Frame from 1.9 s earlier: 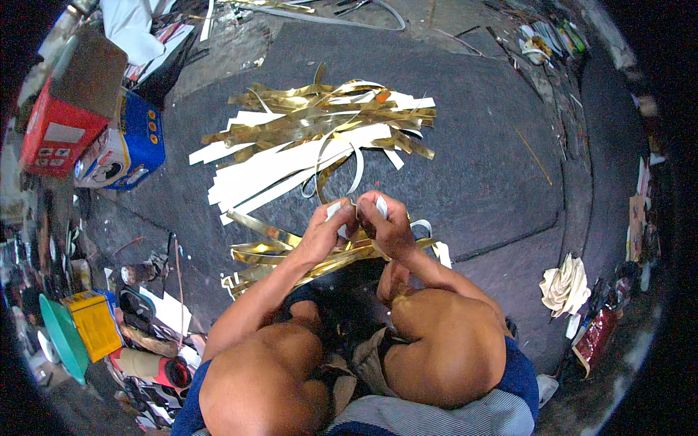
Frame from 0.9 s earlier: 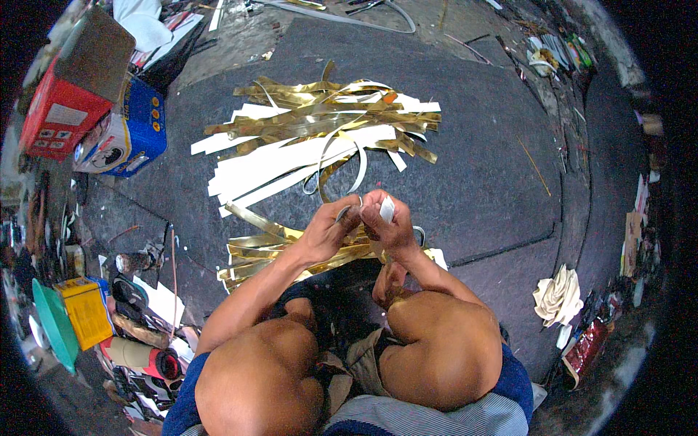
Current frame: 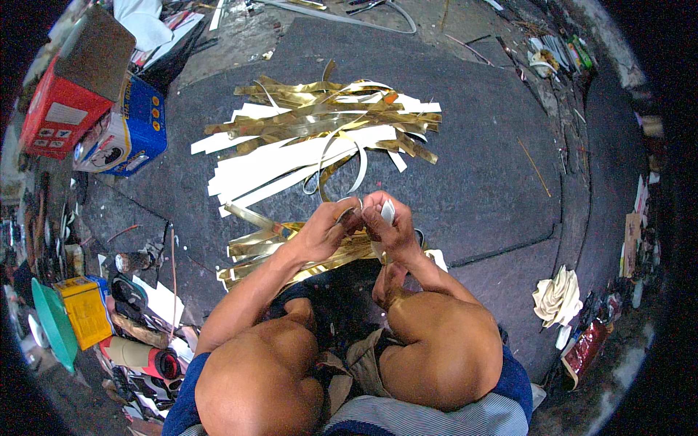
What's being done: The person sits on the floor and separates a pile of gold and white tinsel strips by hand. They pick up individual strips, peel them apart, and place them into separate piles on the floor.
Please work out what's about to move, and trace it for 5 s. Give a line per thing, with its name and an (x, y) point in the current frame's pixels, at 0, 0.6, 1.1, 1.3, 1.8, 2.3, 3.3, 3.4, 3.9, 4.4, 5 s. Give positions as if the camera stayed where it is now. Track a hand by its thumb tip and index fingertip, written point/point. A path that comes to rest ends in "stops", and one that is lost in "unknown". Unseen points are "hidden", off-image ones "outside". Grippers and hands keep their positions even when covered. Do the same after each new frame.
bunch of gold and white strips: (362, 213) (363, 213) (363, 216) (364, 219) (364, 219) (366, 215) (200, 211) (246, 183) (268, 75) hidden hidden
gold and white tinsel strip: hidden hidden hidden hidden hidden hidden hidden hidden hidden (332, 237) (369, 213)
left hand: (355, 220)/(356, 219) (362, 218)/(356, 221) (361, 224)/(353, 221) (361, 228)/(355, 225) (353, 230)/(357, 224) (362, 220)/(355, 225) (147, 168)/(154, 170) (208, 133)/(219, 145) (314, 226)/(303, 214) (320, 256)/(318, 240) (370, 215)/(361, 217)
right hand: (366, 210)/(366, 215) (370, 212)/(368, 214) (368, 216)/(369, 213) (369, 218)/(370, 217) (370, 225)/(370, 219) (370, 218)/(372, 218) (514, 125)/(501, 133) (402, 152)/(416, 101) outside (389, 224)/(389, 214) (379, 208)/(382, 207)

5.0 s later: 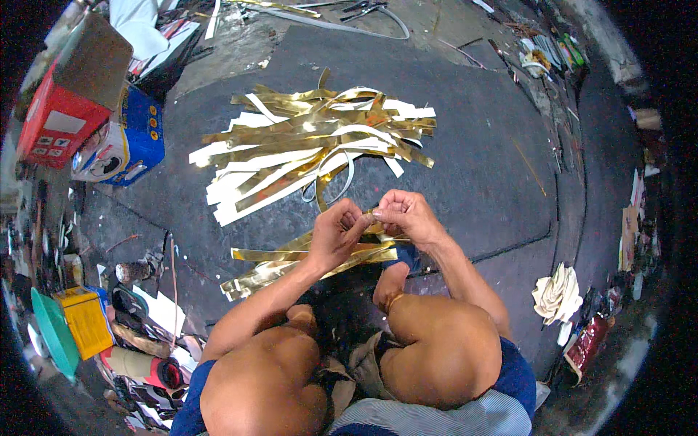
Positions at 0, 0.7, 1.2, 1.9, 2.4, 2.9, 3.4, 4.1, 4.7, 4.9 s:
gold and white tinsel strip: (366, 218) (360, 217) (359, 217) (359, 214) (343, 175) (222, 198) (251, 250) (258, 246) stops
left hand: (368, 219)/(359, 221) (352, 199)/(358, 219) (360, 213)/(354, 224) (360, 210)/(355, 219) (219, 202)/(229, 195) (226, 192)/(214, 192) (358, 220)/(357, 228) (352, 213)/(353, 226) (350, 214)/(349, 226) (361, 213)/(351, 222)
right hand: (377, 212)/(379, 211) (367, 209)/(365, 207) (362, 211)/(362, 213) (364, 204)/(360, 209) (458, 186)/(448, 179) (391, 207)/(401, 202) (367, 224)/(369, 227) (362, 213)/(362, 219) stops

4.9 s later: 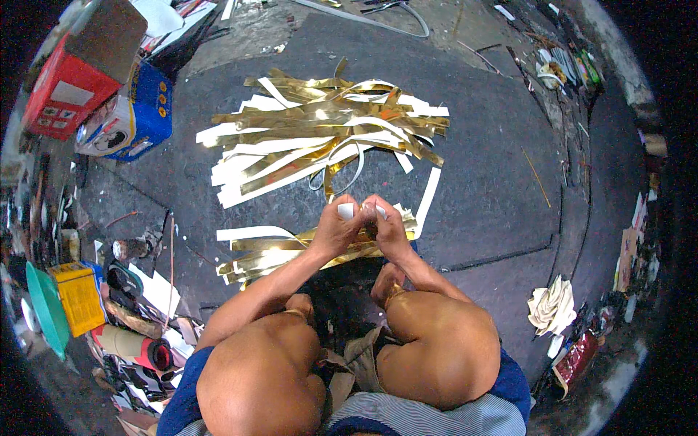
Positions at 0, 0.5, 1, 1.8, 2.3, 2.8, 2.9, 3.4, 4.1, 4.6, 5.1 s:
gold and white tinsel strip: (262, 231) (274, 215) hidden hidden hidden hidden hidden hidden hidden hidden hidden
gold and white tinsel strip: (363, 214) (359, 177) (207, 189) hidden hidden hidden hidden hidden hidden hidden hidden
gold and white tinsel strip: hidden hidden hidden (381, 215) (375, 217) (356, 186) (335, 194) hidden hidden hidden hidden
gold and white tinsel strip: hidden hidden hidden hidden hidden hidden hidden hidden (376, 225) (373, 220) (365, 187)
left hand: (369, 207)/(359, 215) (249, 179)/(262, 177) (186, 164)/(190, 166) (377, 206)/(370, 218) (376, 210)/(367, 221) (180, 186)/(185, 178) (149, 197)/(152, 189) (319, 202)/(313, 202) (373, 219)/(366, 227) (377, 219)/(369, 226) (289, 183)/(299, 186)
right hand: (368, 205)/(364, 213) (449, 190)/(438, 182) (423, 232)/(422, 213) (389, 209)/(383, 217) (379, 207)/(373, 215) (492, 196)/(488, 186) (516, 207)/(513, 199) (421, 231)/(420, 225) (381, 221)/(378, 227) (378, 215)/(376, 221) (442, 193)/(434, 189)

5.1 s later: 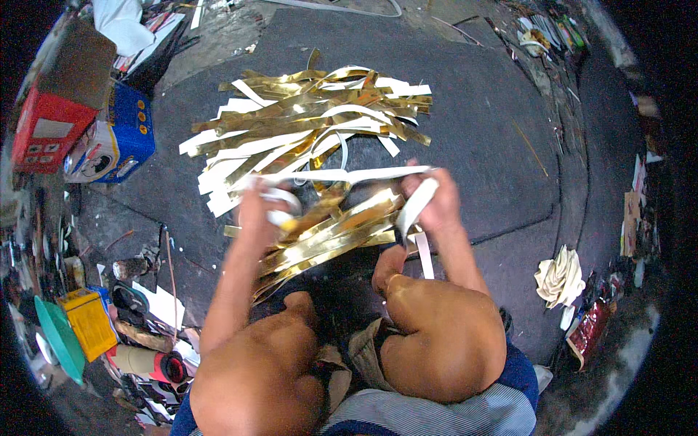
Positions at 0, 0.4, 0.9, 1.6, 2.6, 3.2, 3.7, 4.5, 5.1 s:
gold and white tinsel strip: (345, 174) (171, 216) hidden hidden hidden hidden hidden hidden hidden
bunch of gold and white strips: hidden hidden (268, 224) (358, 207) (168, 224) (278, 232) (352, 206) (343, 186) (233, 177)
left hand: (265, 182)/(276, 183) (118, 210)/(124, 195) (349, 257)/(337, 243) (355, 198)/(351, 212) (116, 207)/(127, 198) (357, 239)/(349, 233) (350, 197)/(349, 211) (291, 188)/(289, 189) (196, 145)/(212, 149)
right hand: (427, 169)/(418, 166) (490, 187)/(491, 184) (399, 209)/(399, 206) (366, 192)/(360, 205) (480, 173)/(486, 166) (386, 204)/(386, 204) (357, 201)/(355, 203) (407, 175)/(395, 174) (371, 172)/(383, 98)

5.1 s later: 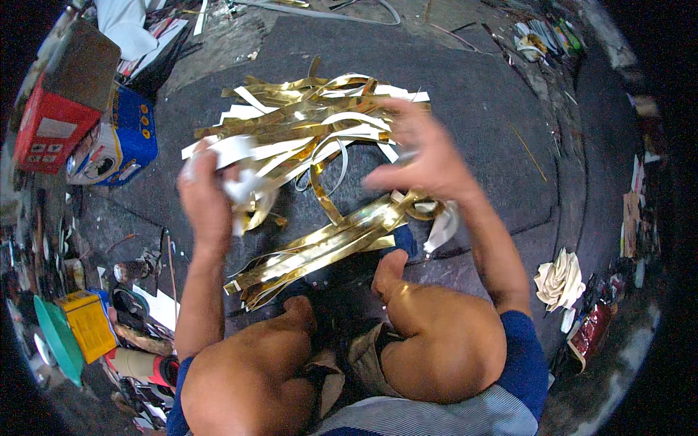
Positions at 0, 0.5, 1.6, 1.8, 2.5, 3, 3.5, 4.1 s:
bunch of gold and white strips: (240, 180) (218, 71) (290, 147) (290, 147) (290, 147) (290, 147) hidden hidden
gold and white tinsel strip: hidden hidden (354, 214) (352, 196) (351, 199) (349, 203) (342, 189) (202, 201)
left hand: (206, 147)/(221, 152) (235, 237)/(170, 229) (350, 227)/(350, 203) (353, 201)/(354, 218) (346, 187)/(341, 206) (344, 192)/(341, 207) (297, 191)/(304, 199) (220, 181)/(205, 183)
right hand: (373, 176)/(384, 105) outside (365, 196)/(365, 202) (374, 185)/(369, 193) (356, 185)/(354, 193) (354, 191)/(349, 197) (386, 175)/(376, 184) (409, 209)/(398, 197)

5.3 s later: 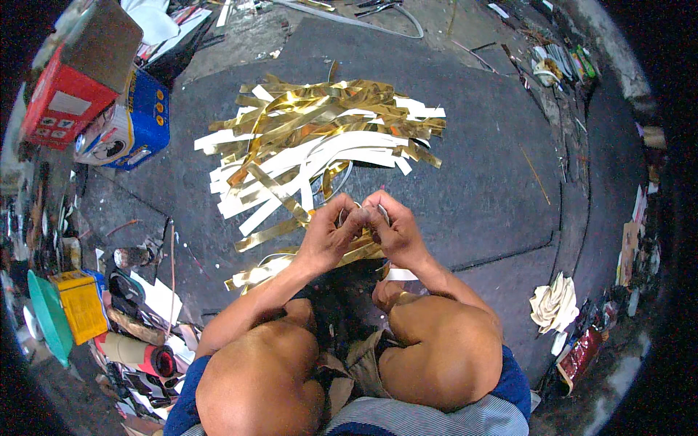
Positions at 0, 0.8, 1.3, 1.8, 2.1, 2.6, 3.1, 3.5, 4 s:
gold and white tinsel strip: (361, 215) (359, 212) (416, 206) hidden hidden hidden hidden hidden hidden
gold and white tinsel strip: hidden hidden hidden (346, 238) (362, 232) (386, 224) (375, 219) stops
left hand: (361, 209)/(356, 221) (358, 216)/(353, 218) (144, 211)/(145, 202) (315, 221)/(302, 216) (342, 241)/(332, 239) (378, 237)/(371, 240) (382, 224)/(370, 229) (375, 217)/(374, 229) (376, 224)/(378, 231)
right hand: (366, 209)/(367, 215) (365, 210)/(364, 212) (520, 215)/(516, 205) (404, 224)/(398, 215) (411, 228)/(398, 217) (402, 209)/(406, 221) (383, 210)/(381, 221) (384, 212)/(383, 222) (376, 222)/(383, 225)

